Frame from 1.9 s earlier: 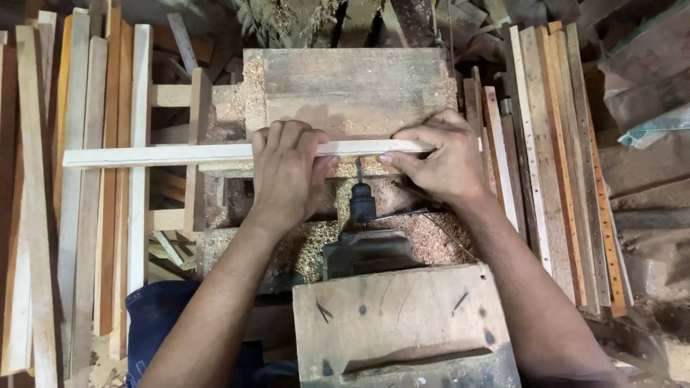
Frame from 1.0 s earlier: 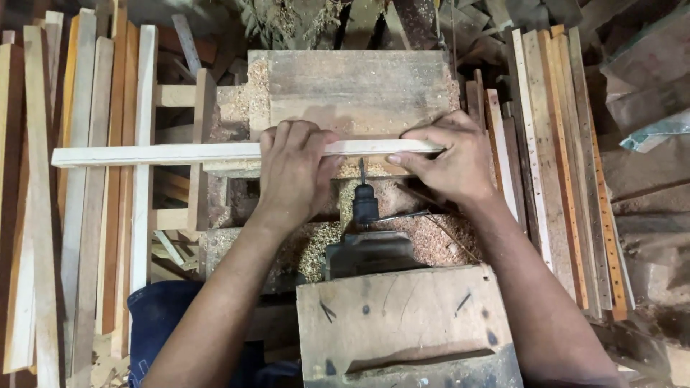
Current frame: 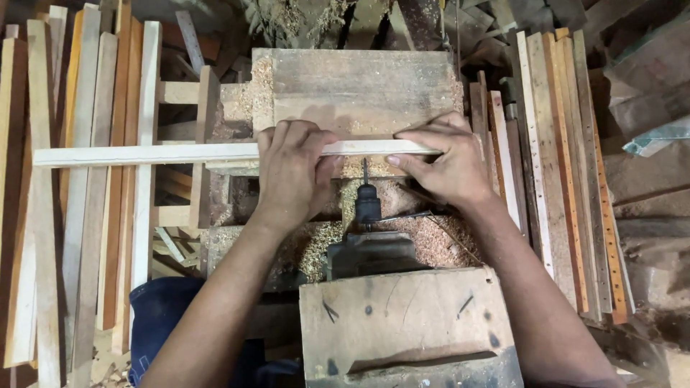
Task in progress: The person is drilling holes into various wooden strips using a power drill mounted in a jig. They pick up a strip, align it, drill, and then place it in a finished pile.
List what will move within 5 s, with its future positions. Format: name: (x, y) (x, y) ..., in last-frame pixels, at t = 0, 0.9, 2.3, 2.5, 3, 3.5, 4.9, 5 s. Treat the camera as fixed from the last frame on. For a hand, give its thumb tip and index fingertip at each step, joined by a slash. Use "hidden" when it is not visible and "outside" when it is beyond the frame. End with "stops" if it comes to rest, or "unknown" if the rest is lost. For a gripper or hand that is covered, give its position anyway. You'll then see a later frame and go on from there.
white wooden strip: (244, 152) (224, 152) (208, 154) (204, 155) (187, 158) (186, 156) (167, 158) (183, 151)
left hand: (338, 161)/(334, 144) (343, 162)/(337, 145) (342, 161)/(337, 148) (341, 165)/(338, 152) (342, 164)/(336, 148) (338, 165)/(337, 152) (345, 160)/(343, 145) (319, 152)/(316, 130)
right hand: (393, 160)/(400, 138) (389, 160)/(395, 141) (383, 160)/(385, 143) (382, 162)/(385, 144) (385, 163)/(383, 144) (384, 166)/(387, 146) (382, 156)/(378, 140) (394, 146)/(392, 127)

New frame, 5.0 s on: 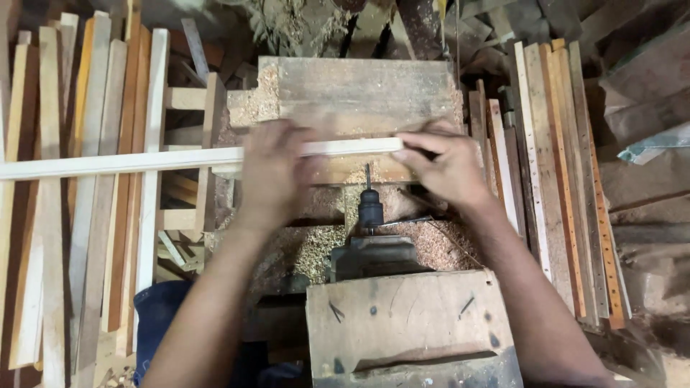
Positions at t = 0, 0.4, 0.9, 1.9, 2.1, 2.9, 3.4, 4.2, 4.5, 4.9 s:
white wooden strip: (190, 158) (261, 144) (452, 142) (572, 190) stops
tan wooden strip: (102, 207) (102, 207) (102, 207) (102, 207) (102, 207) (102, 207) (102, 207) (86, 220) (92, 226) (101, 201)
left hand: (322, 160)/(319, 139) (317, 162)/(327, 148) (476, 165)/(474, 154) (535, 167)/(527, 118) (187, 193)/(171, 150) (72, 325)/(73, 323) (88, 333)/(75, 332) (105, 380)/outside outside outside
right hand: (395, 154)/(393, 136) (385, 171)/(373, 137) (547, 266)/(555, 241) (568, 227)/(580, 202) (444, 209)/(437, 168) (80, 288)/(58, 275) (65, 325)/(54, 308) (58, 333)/(65, 312) (52, 329)/(52, 305) (4, 307)/outside

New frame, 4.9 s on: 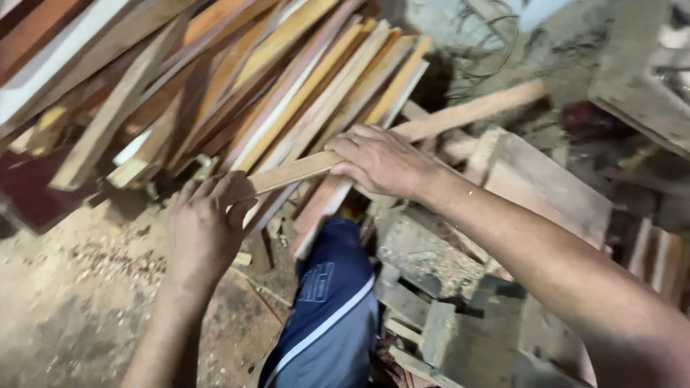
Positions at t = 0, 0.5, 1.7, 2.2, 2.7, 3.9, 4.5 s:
tan wooden strip: (377, 143) (541, 202) (649, 303) (650, 306) (641, 302) (596, 275) (594, 275)
left hand: (254, 205)/(239, 176) (452, 183)/(462, 164) (540, 231)/(545, 223) (540, 236)/(548, 227) (535, 234)/(543, 220) (506, 223)/(521, 212) (514, 229)/(522, 217)
right hand: (332, 172)/(326, 147) (538, 206)/(537, 186) (567, 254)/(586, 245) (566, 258)/(583, 248) (559, 249)/(578, 240) (565, 254)/(586, 244) (565, 256)/(583, 248)

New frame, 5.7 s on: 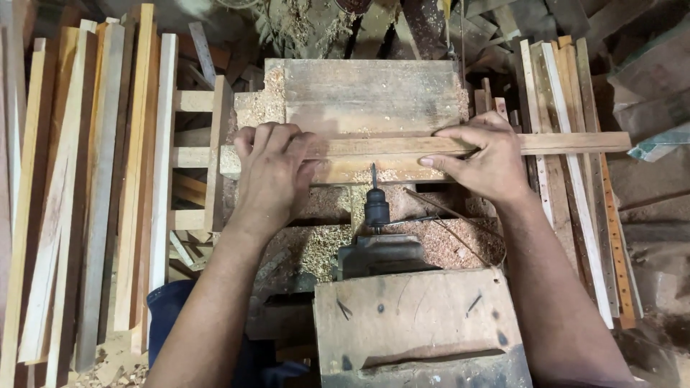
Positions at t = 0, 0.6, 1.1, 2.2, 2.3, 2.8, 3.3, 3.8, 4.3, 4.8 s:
tan wooden strip: (433, 147) (406, 147) (405, 152) (390, 154) (388, 155) (388, 155) (367, 153) (368, 157) (352, 153) (350, 159)
left hand: (314, 167)/(315, 146) (323, 168)/(319, 142) (334, 168)/(330, 146) (341, 169)/(341, 147) (340, 169)/(340, 147) (341, 171)/(339, 150) (320, 168)/(321, 147) (319, 174)/(321, 154) (345, 169)/(341, 143) (342, 172)/(341, 152)
right hand: (423, 159)/(436, 138) (423, 159)/(434, 138) (414, 165)/(428, 141) (398, 165)/(410, 142) (398, 168)/(410, 144) (397, 168)/(410, 144) (415, 163)/(428, 140) (415, 168)/(428, 145) (397, 164)/(409, 139) (397, 170)/(409, 146)

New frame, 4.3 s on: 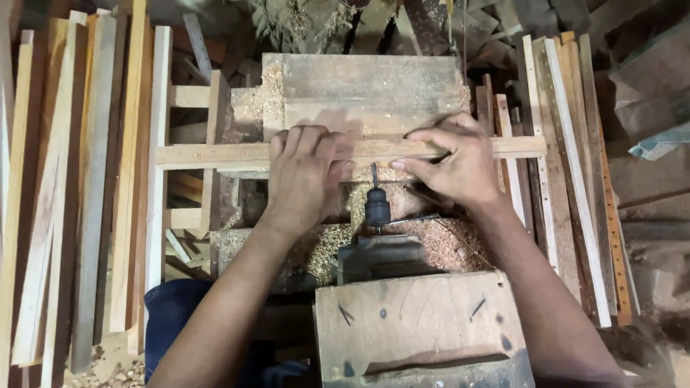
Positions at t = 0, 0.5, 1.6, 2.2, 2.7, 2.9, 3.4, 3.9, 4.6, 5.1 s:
tan wooden strip: (351, 152) (350, 158) (331, 154) (311, 156) (309, 150) (302, 143) (300, 143) (220, 153) (213, 162) (203, 153)
left hand: (344, 168)/(341, 142) (342, 171)/(340, 151) (331, 182)/(338, 147) (339, 169)/(335, 146) (334, 166)/(331, 140) (265, 165)/(260, 121) (281, 167)/(278, 134) (346, 172)/(342, 143) (346, 167)/(340, 146) (353, 166)/(348, 142)
right hand: (397, 163)/(410, 139) (398, 169)/(410, 145) (414, 162)/(422, 139) (396, 166)/(409, 142) (401, 160)/(410, 129) (435, 155)/(446, 126) (430, 155)/(441, 125) (407, 158)/(410, 131) (403, 167)/(408, 143) (392, 163)/(389, 138)

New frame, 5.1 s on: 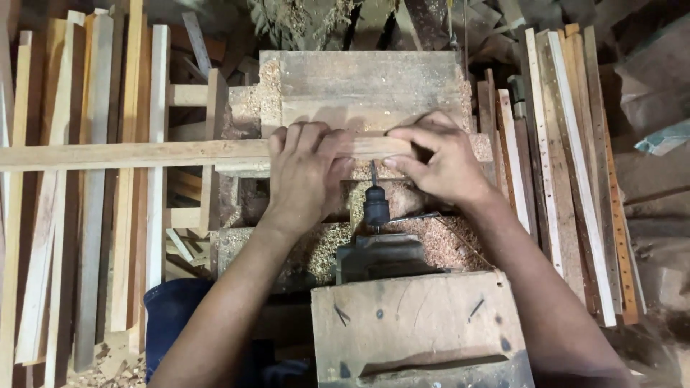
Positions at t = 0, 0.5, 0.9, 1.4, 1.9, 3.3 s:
tan wooden strip: (198, 153) (195, 162) (180, 155) (178, 157) (174, 165) (549, 144)
left hand: (351, 164)/(346, 140) (344, 167)/(339, 146) (324, 165)/(322, 142) (349, 164)/(341, 141) (348, 170)/(342, 148) (512, 202)/(515, 171)
right hand: (390, 160)/(387, 135) (390, 163)/(387, 140) (388, 155)/(383, 130) (390, 160)/(383, 138) (391, 166)/(384, 142) (581, 267)/(574, 255)

